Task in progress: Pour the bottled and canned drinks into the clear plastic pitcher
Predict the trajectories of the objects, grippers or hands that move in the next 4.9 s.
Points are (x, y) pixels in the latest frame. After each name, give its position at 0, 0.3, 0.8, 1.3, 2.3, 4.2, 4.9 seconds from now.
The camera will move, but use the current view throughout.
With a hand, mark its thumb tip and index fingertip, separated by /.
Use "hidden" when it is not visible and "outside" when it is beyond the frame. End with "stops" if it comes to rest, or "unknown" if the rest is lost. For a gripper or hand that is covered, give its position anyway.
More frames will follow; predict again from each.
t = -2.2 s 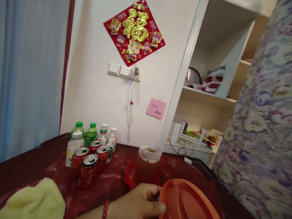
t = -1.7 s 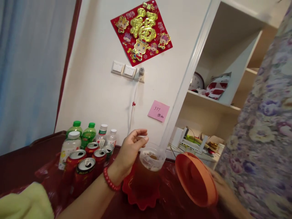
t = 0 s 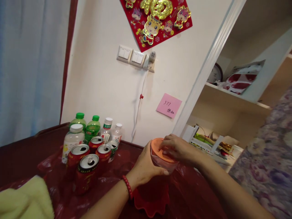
orange pitcher lid: (163, 150) (163, 152) (162, 151) (160, 150) (158, 148) hidden (223, 186)
clear plastic pitcher: (156, 175) (155, 176) (155, 176) (155, 174) (152, 171) hidden (211, 210)
left hand: (170, 174)/(162, 143) (170, 176)/(161, 144) (170, 175)/(163, 145) (170, 172)/(161, 144) (169, 167)/(157, 139) (218, 198)/(191, 155) (205, 169)/(166, 189)
right hand: (166, 151)/(159, 152) (164, 152)/(159, 153) (162, 151)/(159, 152) (159, 152)/(159, 152) (168, 145)/(163, 144) unknown

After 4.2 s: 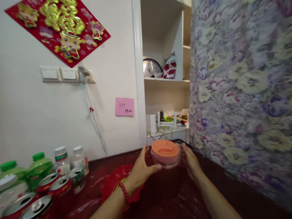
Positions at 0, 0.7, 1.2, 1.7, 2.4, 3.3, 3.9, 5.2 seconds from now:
red can with black rim: (37, 211) (37, 211) (37, 211) (37, 211) outside (107, 180) (121, 179) (123, 178)
left hand: (161, 164)/(148, 143) (77, 162)/(88, 189) (100, 148)/(104, 177) (102, 155)/(117, 159) outside/(48, 197) (112, 180)/(109, 158) (126, 184)/(122, 165) (124, 184)/(121, 166)

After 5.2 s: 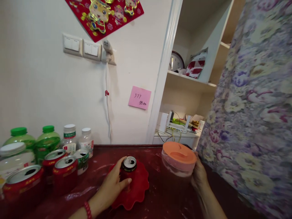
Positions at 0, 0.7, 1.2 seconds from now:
left hand: (128, 177)/(126, 157) (129, 182)/(128, 159) (130, 187)/(131, 161)

